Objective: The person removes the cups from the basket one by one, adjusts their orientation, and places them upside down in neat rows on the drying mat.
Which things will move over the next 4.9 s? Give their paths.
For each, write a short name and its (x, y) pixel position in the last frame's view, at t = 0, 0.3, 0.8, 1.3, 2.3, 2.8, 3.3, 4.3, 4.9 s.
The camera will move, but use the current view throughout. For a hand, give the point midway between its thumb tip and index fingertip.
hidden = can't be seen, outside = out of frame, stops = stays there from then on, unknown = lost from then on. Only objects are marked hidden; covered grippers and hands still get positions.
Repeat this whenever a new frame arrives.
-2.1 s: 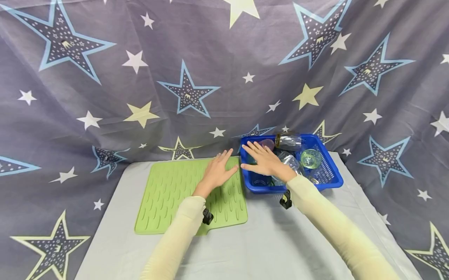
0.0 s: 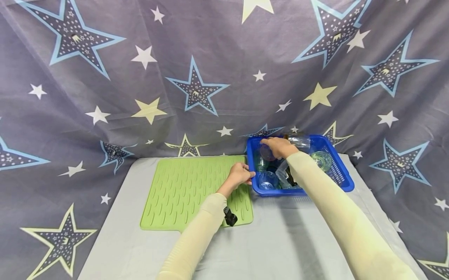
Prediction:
pink translucent cup: (268, 152) (268, 151) (268, 150) (267, 147) (268, 143) (266, 137) (267, 129) (264, 134) (260, 135)
left hand: (246, 171) (246, 170) (246, 170) (246, 170) (246, 170) (246, 170) (246, 170) (241, 155) (247, 121)
right hand: (263, 148) (264, 149) (263, 150) (262, 147) (262, 143) (263, 135) (268, 128) (265, 133) (259, 135)

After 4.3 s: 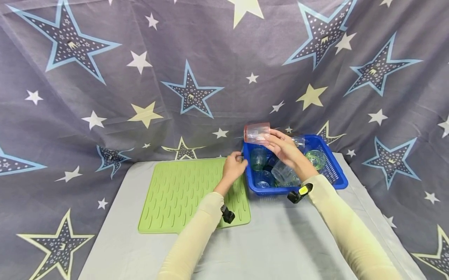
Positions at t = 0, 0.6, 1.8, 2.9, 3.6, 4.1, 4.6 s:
pink translucent cup: (257, 133) (253, 134) (249, 134) (207, 145) (173, 160) hidden hidden
left hand: (237, 156) (242, 122) (245, 126) (203, 135) (174, 151) (167, 159) (167, 161)
right hand: (260, 134) (254, 135) (246, 135) (262, 152) (272, 164) (275, 168) (278, 167)

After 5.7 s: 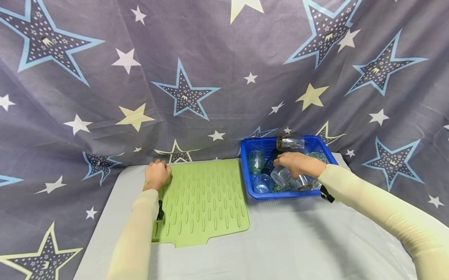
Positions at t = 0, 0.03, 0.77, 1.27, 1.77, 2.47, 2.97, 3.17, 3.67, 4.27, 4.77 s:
clear ribbed cup: (281, 174) (281, 174) (282, 171) (280, 159) (272, 152) (262, 147) (257, 149) (257, 150) (255, 150) (250, 152) (245, 155)
left hand: (162, 167) (162, 167) (162, 166) (161, 164) (161, 164) (161, 165) (161, 165) (162, 166) (167, 160) (202, 139) (232, 138)
right hand: (278, 169) (278, 169) (278, 168) (275, 158) (268, 151) (258, 146) (255, 146) (254, 147) (253, 147) (246, 150) (239, 153)

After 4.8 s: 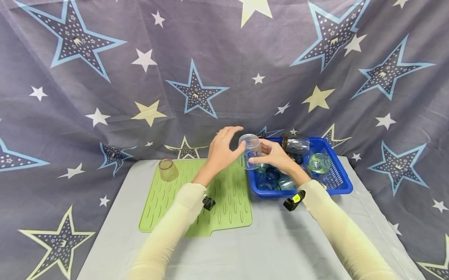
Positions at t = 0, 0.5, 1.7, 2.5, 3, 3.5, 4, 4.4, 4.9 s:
clear ribbed cup: (250, 152) (249, 155) (248, 158) (246, 156) (229, 156) (212, 157) (199, 162) (195, 163) (191, 165)
left hand: (238, 135) (251, 139) (246, 139) (243, 137) (228, 136) (210, 141) (197, 144) (192, 147) (190, 151)
right hand: (245, 150) (241, 158) (238, 156) (236, 153) (243, 153) (252, 166) (255, 178) (256, 182) (256, 182)

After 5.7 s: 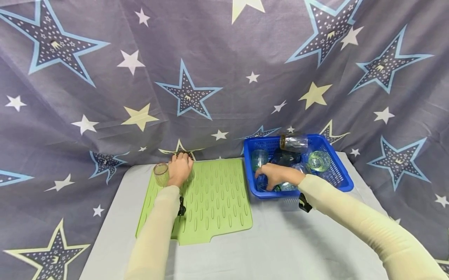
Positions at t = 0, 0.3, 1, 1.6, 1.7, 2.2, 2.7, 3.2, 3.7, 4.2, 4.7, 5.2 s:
pale blue transparent cup: (262, 181) (262, 182) (262, 181) (263, 172) (263, 169) (258, 150) (258, 141) (256, 141) (256, 142) (256, 143) (253, 144) (247, 144)
left hand: (184, 156) (184, 156) (183, 157) (183, 157) (183, 157) (184, 157) (184, 156) (184, 157) (186, 162) (192, 152) (213, 136) (234, 132)
right hand: (255, 184) (255, 184) (255, 183) (256, 170) (256, 167) (258, 146) (260, 136) (259, 137) (258, 138) (258, 139) (256, 140) (251, 140)

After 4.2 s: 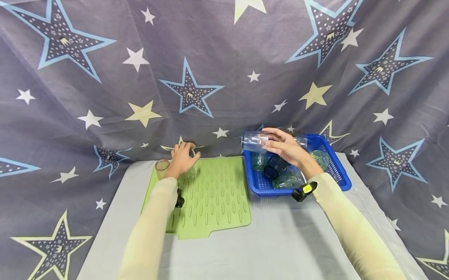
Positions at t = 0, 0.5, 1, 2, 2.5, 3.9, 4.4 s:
pale blue transparent cup: (256, 142) (253, 142) (247, 142) (249, 148) (248, 152) (213, 158) (210, 162)
left hand: (193, 149) (214, 133) (235, 130) (245, 134) (247, 142) (215, 144) (208, 149)
right hand: (258, 137) (256, 138) (251, 138) (249, 144) (245, 151) (265, 155) (269, 160)

